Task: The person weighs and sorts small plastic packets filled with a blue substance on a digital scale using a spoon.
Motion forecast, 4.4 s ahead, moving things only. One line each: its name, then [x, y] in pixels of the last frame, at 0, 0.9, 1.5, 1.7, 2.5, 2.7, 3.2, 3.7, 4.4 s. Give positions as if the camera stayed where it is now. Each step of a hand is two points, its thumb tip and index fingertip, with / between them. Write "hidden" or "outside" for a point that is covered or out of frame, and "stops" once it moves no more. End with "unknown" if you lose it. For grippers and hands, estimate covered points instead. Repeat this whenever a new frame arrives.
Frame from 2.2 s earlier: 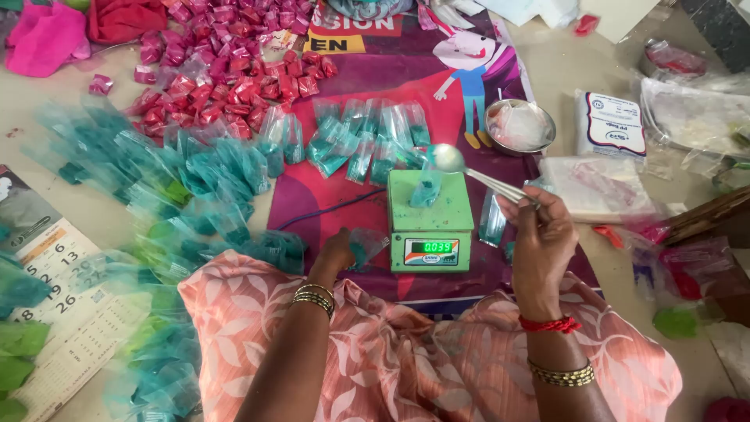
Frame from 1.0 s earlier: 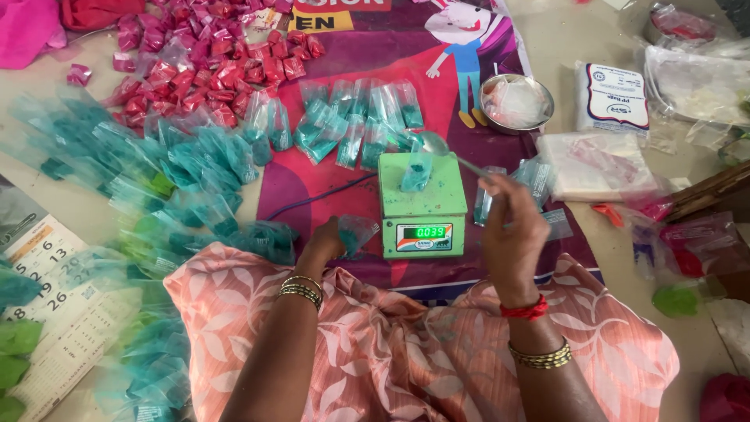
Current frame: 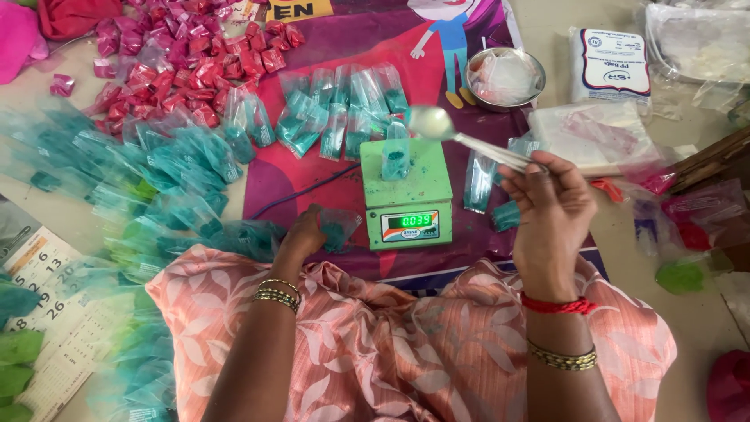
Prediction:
steel spoon: [469, 141] [340, 221] [351, 223] [358, 217] [442, 147] [436, 151] [436, 141] [508, 129] [473, 127]
left hand: [323, 236]/[317, 206] [325, 238]/[324, 224] [324, 236]/[324, 223] [325, 235]/[325, 223] [326, 233]/[326, 216] [326, 235]/[325, 216] [324, 232]/[324, 214] [310, 210]/[308, 192] [301, 208]/[300, 191]
right hand: [533, 166]/[533, 154] [353, 225]/[348, 212] [363, 223]/[361, 214] [382, 214]/[378, 204] [488, 163]/[490, 153] [471, 170]/[470, 161] [486, 164]/[484, 159] [568, 171]/[572, 163] [536, 162]/[540, 155]

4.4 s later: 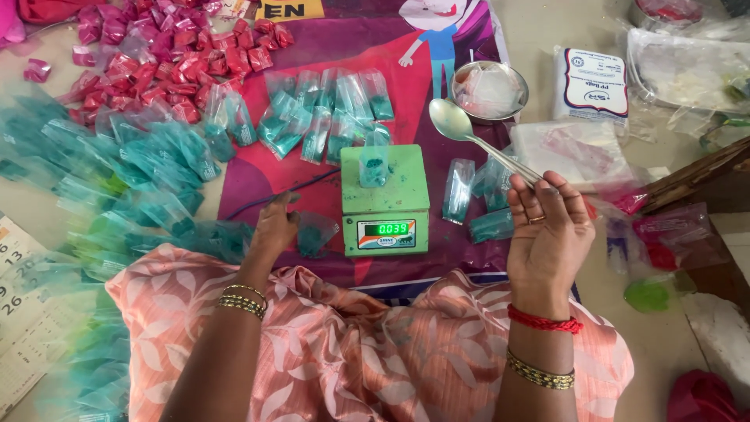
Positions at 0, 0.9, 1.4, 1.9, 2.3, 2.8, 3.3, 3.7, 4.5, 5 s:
steel spoon: [483, 144] [340, 220] [354, 224] [414, 178] [450, 150] [438, 161] [457, 147] [473, 136] [476, 151] [464, 160]
small teal powder packet: [374, 163] [374, 163] [374, 163] [374, 163] [374, 163] [374, 163] [374, 163] [374, 163] [351, 175] [218, 174]
left hand: [295, 212]/[295, 195] [312, 215]/[315, 230] [318, 208]/[319, 222] [317, 197]/[319, 211] [321, 198]/[320, 210] [327, 200]/[324, 206] [321, 199]/[317, 203] [313, 183]/[312, 178] [339, 153]/[338, 150] [233, 191]/[234, 191]
right hand: [545, 185]/[550, 178] [355, 219]/[353, 209] [378, 222]/[375, 213] [465, 192]/[463, 184] [495, 163]/[496, 154] [479, 174]/[480, 166] [513, 170]/[513, 165] [535, 167]/[531, 162] [535, 183]/[533, 175] [520, 185]/[521, 177]

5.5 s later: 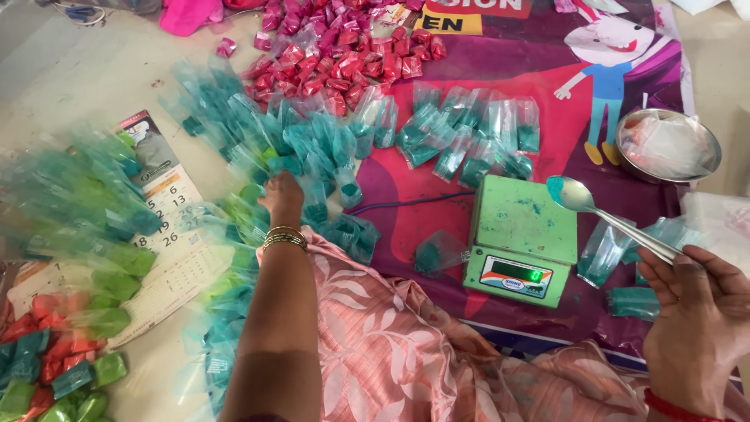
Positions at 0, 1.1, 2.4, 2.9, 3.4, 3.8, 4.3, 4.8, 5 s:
steel spoon: [609, 218] [628, 215] [641, 214] [600, 214] [482, 241] [454, 240] [484, 243] [563, 213] [593, 190]
open clear pouch of teal powder: [437, 254] [437, 254] [437, 254] [437, 254] [437, 254] [435, 238] [440, 239] [441, 249] [441, 249]
small teal powder packet: hidden [413, 210] [512, 191] stops
left hand: [287, 181]/[287, 177] [413, 195]/[404, 195] [445, 185]/[446, 177] [428, 200]/[428, 197] [423, 215]/[419, 224] [428, 215]/[426, 229] [429, 212]/[425, 223] [449, 201]/[448, 195] [493, 201]/[495, 176]
right hand: [684, 264]/[688, 255] [704, 257]/[704, 248] [727, 265]/[724, 255] [686, 258]/[682, 249] [518, 249]/[512, 240] [467, 251]/[463, 240] [518, 251]/[515, 244] [639, 245]/[634, 238] [677, 224]/[674, 216]

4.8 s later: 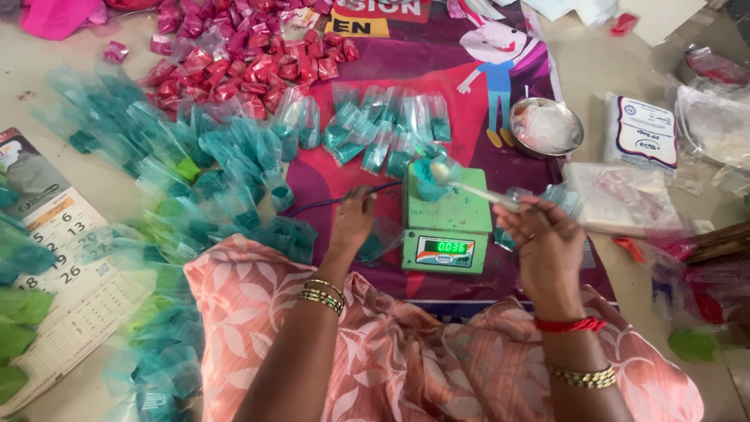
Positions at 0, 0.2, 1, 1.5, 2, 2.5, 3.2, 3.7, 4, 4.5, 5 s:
steel spoon: [471, 190] [490, 168] [492, 179] [467, 187] [524, 152] [545, 148] [525, 163] [499, 172] [499, 182] stops
small teal powder packet: [430, 179] [430, 179] [436, 181] [441, 178] [433, 171] [433, 171] [345, 173] [283, 182] [261, 197] [248, 165] hidden
left hand: [371, 195]/[369, 190] [415, 188]/[413, 165] [429, 198]/[441, 189] [439, 193]/[442, 180] [397, 163]/[399, 154] [407, 168]/[409, 157] [335, 149]/[336, 147] [337, 172]/[338, 164] [305, 200]/[294, 188] [268, 188]/[263, 187] [217, 177]/[214, 176]
right hand: [528, 207]/[524, 202] [549, 187]/[546, 181] [552, 192]/[545, 185] [494, 207]/[488, 196] [582, 185]/[582, 178] [603, 184]/[604, 178] [582, 193]/[581, 187] [556, 197]/[557, 196] [559, 205]/[557, 203] stops

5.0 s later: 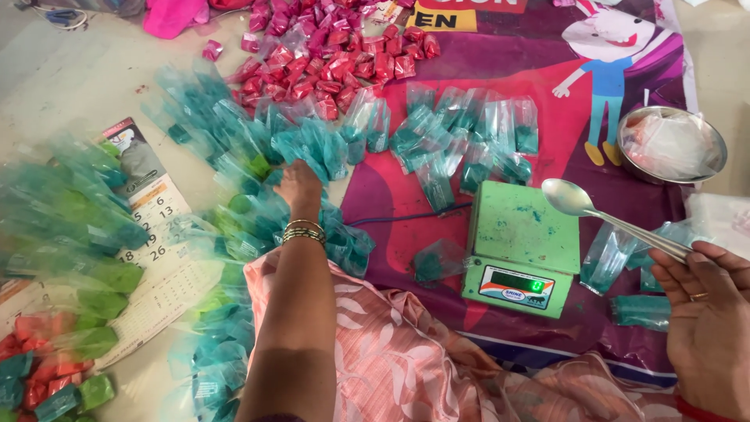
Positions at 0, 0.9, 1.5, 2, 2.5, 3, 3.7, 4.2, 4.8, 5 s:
steel spoon: [612, 219] [644, 219] [662, 210] [653, 205] [552, 235] [469, 253] [468, 255] [479, 250] [588, 211] [649, 196]
open clear pouch of teal powder: [437, 261] [437, 261] [437, 261] [437, 261] [437, 261] [447, 259] [450, 261] [449, 257] [475, 256] [475, 256]
left hand: [304, 173]/[302, 171] [520, 228]/[546, 211] [518, 183]/[522, 162] [500, 175]/[503, 161] [445, 236]/[445, 236] [438, 233]/[446, 224] [441, 233]/[452, 221] [438, 224]/[450, 213] [442, 220]/[448, 207] [483, 211]/[487, 196]
right hand: [701, 263]/[700, 258] [742, 271]/[742, 260] outside outside [624, 250]/[622, 237] [484, 262]/[483, 248] [481, 259]/[480, 251] [508, 255]/[504, 249] [671, 247]/[666, 238] [743, 242]/[738, 235]

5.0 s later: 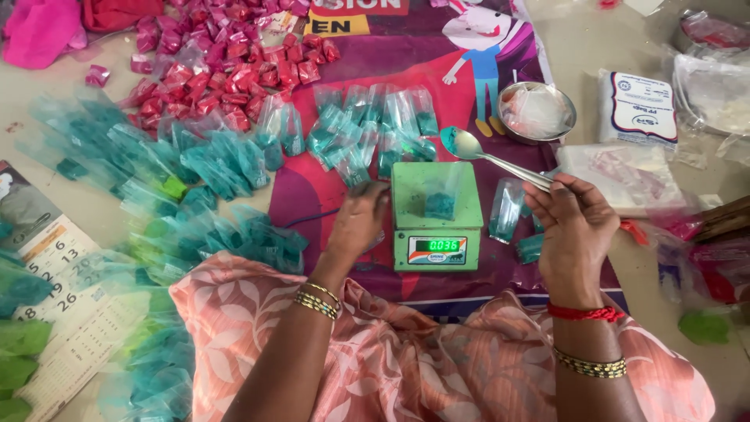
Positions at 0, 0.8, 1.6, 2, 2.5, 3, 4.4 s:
steel spoon: [497, 162] [486, 177] [491, 164] [506, 155] [506, 155] [480, 172] [404, 219]
left hand: [383, 201]/[383, 186] [432, 200]/[435, 193] [412, 191]/[413, 174] [385, 179]/[385, 166] [390, 184]/[389, 170] [373, 189]/[368, 175] [349, 208]/[344, 224]
right hand: [560, 184]/[557, 179] [544, 188]/[539, 181] [551, 178]/[549, 171] [572, 182]/[571, 176] [572, 180]/[570, 174] [548, 179]/[544, 172] [449, 222]/[442, 219]

